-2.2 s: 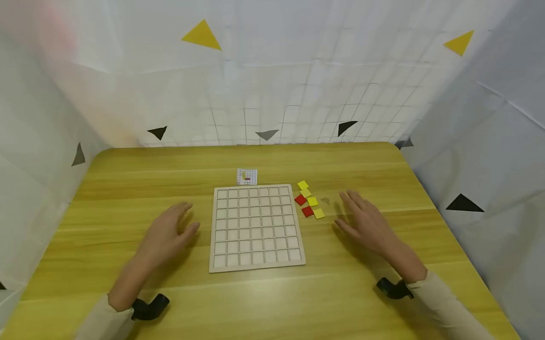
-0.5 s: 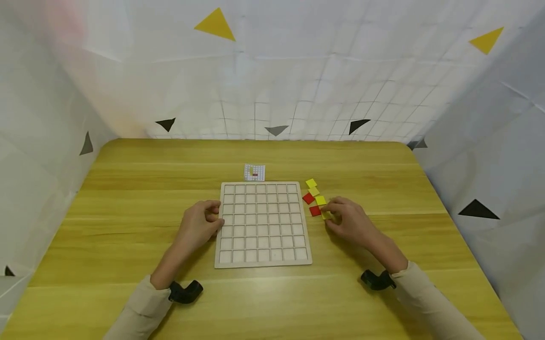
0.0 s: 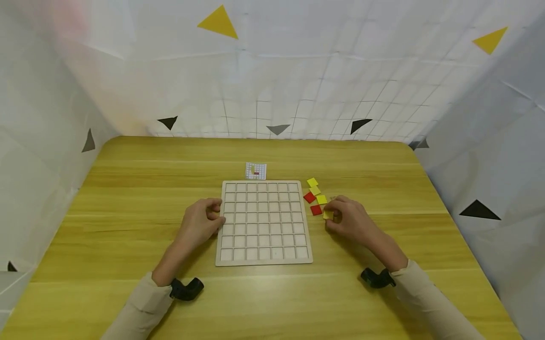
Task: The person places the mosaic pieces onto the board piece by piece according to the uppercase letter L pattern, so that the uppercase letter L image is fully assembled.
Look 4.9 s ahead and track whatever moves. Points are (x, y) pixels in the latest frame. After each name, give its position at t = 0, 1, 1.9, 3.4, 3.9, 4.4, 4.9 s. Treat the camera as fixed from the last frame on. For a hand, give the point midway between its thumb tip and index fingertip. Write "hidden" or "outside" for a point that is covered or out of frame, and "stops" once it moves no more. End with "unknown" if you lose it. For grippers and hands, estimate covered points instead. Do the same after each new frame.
yellow square mosaic tile: (328, 214) (328, 221) (303, 227) (271, 215) (264, 206) (257, 201) (253, 198)
right hand: (331, 217) (332, 224) (308, 229) (275, 216) (267, 209) (259, 203) (256, 199)

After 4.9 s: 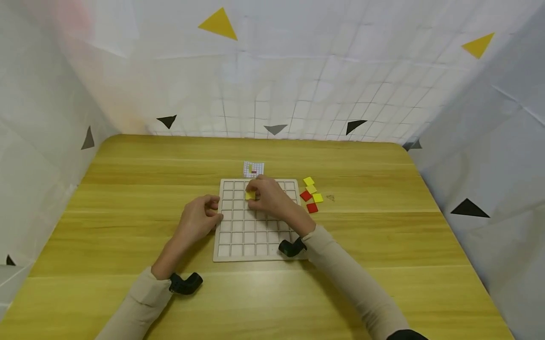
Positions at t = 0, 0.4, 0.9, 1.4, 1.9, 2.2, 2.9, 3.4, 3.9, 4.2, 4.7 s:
right hand: (253, 197) (253, 195) (253, 195) (253, 195) (259, 200) (269, 214) (290, 230) (304, 232) (318, 232) (325, 227) (329, 217)

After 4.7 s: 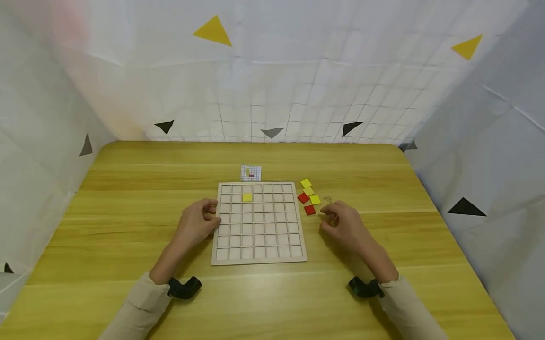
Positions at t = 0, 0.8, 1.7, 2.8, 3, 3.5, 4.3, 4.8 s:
yellow square mosaic tile: (315, 199) (315, 199) (315, 200) (327, 211) (326, 215) (322, 222) (310, 227) (299, 230)
right hand: (327, 219) (324, 203) (320, 203) (331, 213) (331, 217) (327, 224) (316, 229) (302, 234)

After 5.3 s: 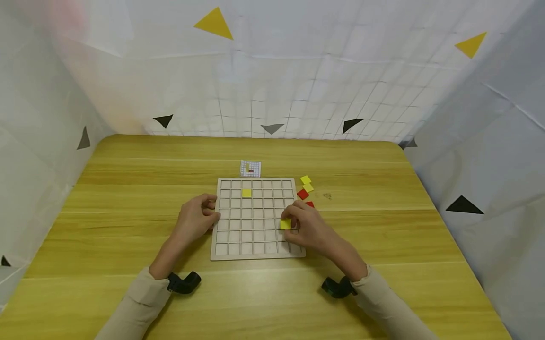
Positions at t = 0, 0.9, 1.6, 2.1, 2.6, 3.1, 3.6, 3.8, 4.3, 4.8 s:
yellow square mosaic tile: (285, 224) (268, 216) (258, 207) (253, 204) (248, 203) stops
right hand: (291, 227) (272, 219) (263, 210) (257, 206) (252, 205) (250, 204) (250, 204) (250, 204) (253, 204) (262, 209)

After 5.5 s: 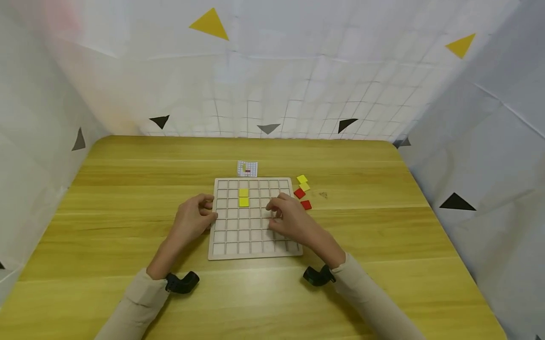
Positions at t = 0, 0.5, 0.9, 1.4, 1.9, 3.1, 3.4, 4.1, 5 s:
right hand: (274, 216) (283, 220) (292, 223) (305, 224) (317, 223) (324, 202) (321, 196) (315, 189) (311, 186)

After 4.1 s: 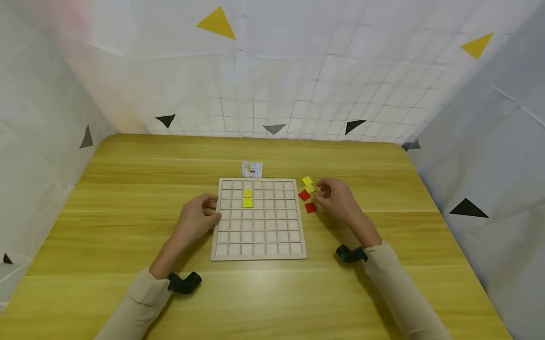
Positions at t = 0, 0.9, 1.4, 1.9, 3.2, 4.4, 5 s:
yellow square mosaic tile: (310, 189) (309, 188) (312, 188) (313, 188) (318, 189) (324, 199) (323, 209)
right hand: (320, 191) (316, 188) (318, 188) (317, 188) (322, 191) (329, 201) (328, 209)

